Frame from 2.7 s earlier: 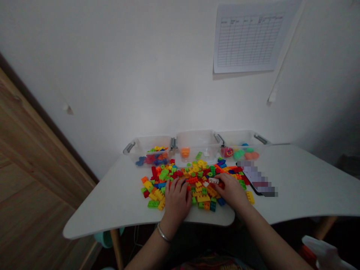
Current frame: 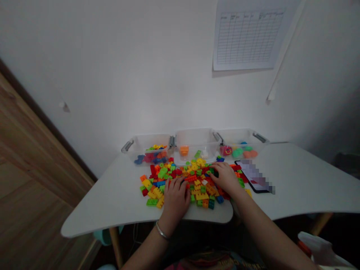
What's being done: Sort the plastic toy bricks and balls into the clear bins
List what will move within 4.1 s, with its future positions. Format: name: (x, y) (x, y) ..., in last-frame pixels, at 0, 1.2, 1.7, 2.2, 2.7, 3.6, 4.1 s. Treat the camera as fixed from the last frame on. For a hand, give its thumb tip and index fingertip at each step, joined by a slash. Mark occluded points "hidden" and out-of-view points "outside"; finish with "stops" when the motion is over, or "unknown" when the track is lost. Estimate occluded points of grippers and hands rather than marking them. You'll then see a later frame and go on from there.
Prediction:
small light green brick: (199, 179) (198, 178) (187, 165) (157, 139) hidden hidden hidden
left hand: (187, 189)/(189, 183) (192, 182)/(194, 176) (186, 168)/(188, 167) (157, 140)/(156, 139) (161, 145)/(159, 145) (192, 188)/(191, 177) (190, 191)/(192, 180)
right hand: (210, 173)/(210, 168) (198, 181)/(198, 178) (203, 181)/(200, 175) (207, 180)/(204, 176) (210, 180)/(207, 175) (209, 180)/(206, 176) (205, 181)/(205, 177)

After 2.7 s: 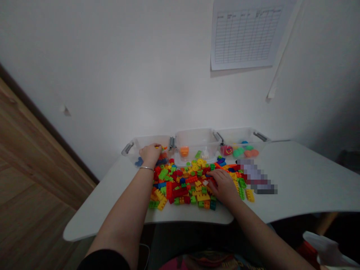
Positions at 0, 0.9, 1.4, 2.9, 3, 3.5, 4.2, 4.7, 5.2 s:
small white brick: (205, 182) (205, 182) (205, 182) (209, 166) (211, 155) hidden hidden hidden hidden
left hand: (161, 146)/(159, 147) (192, 189)/(191, 178) (191, 192)/(192, 180) (189, 192)/(191, 184) stops
right hand: (211, 180)/(207, 176) (210, 180)/(207, 176) (206, 181)/(206, 178) (209, 168)/(207, 164) (211, 156)/(211, 152) (211, 140)/(208, 139) (208, 140)/(207, 143) (221, 166)/(220, 162) (219, 175)/(220, 173)

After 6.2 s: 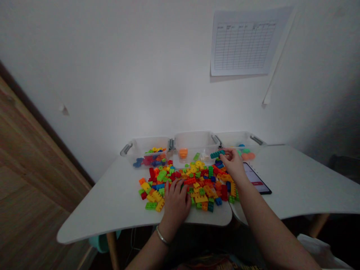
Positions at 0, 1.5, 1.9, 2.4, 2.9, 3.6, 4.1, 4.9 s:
long teal brick: (217, 154) (198, 158) (198, 158) (198, 158) (198, 158) (198, 158) (198, 158) hidden
long green brick: (210, 172) (210, 172) (210, 172) (212, 169) (211, 167) (214, 151) (205, 140) (197, 158)
right hand: (219, 154)/(222, 151) (203, 143)/(201, 144) (210, 154)/(208, 153) (209, 169)/(211, 166) (209, 168)/(209, 163) (217, 150)/(219, 147) (205, 139)/(208, 137) (205, 143)/(204, 142)

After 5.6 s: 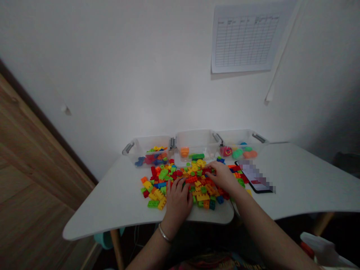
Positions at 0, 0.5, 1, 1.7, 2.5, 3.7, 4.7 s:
small light green brick: hidden (200, 173) (202, 172) (220, 142) (208, 139) hidden hidden
right hand: (207, 172)/(205, 170) (200, 176)/(200, 172) (203, 174)/(203, 171) (220, 145)/(221, 141) (209, 141)/(209, 136) (205, 163)/(203, 160) (205, 167)/(203, 164)

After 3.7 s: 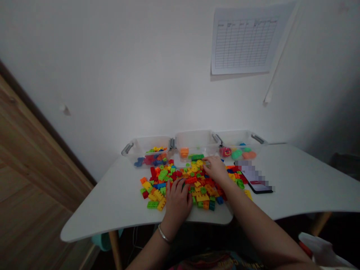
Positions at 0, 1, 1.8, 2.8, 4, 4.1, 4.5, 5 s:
yellow brick: (202, 167) (204, 167) (203, 165) (208, 141) (211, 153) stops
right hand: (205, 164)/(203, 160) (204, 168)/(202, 165) (203, 166)/(201, 162) (209, 142)/(209, 138) (206, 158)/(205, 157) (204, 164)/(203, 163) (203, 164)/(202, 166) (205, 169)/(204, 170)

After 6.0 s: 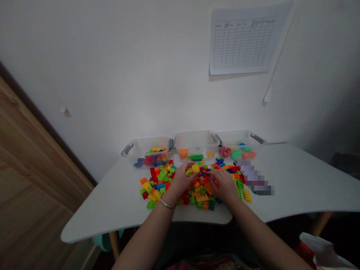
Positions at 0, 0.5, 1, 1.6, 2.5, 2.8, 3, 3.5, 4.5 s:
chunky yellow brick: (195, 168) (156, 138) (161, 145) (161, 149) (162, 157) (162, 157) (162, 157) (162, 157) hidden
small yellow brick: hidden hidden hidden hidden hidden hidden hidden (190, 162) (158, 146)
left hand: (196, 172)/(195, 164) (159, 141)/(153, 135) (163, 147)/(161, 143) (163, 147)/(161, 142) (193, 171)/(193, 167) (193, 173)/(192, 165) (193, 173)/(192, 166) (194, 170)/(193, 165) (160, 148)/(152, 138)
right hand: (210, 178)/(206, 174) (212, 179)/(207, 177) (213, 178)/(209, 177) (214, 178)/(210, 178) stops

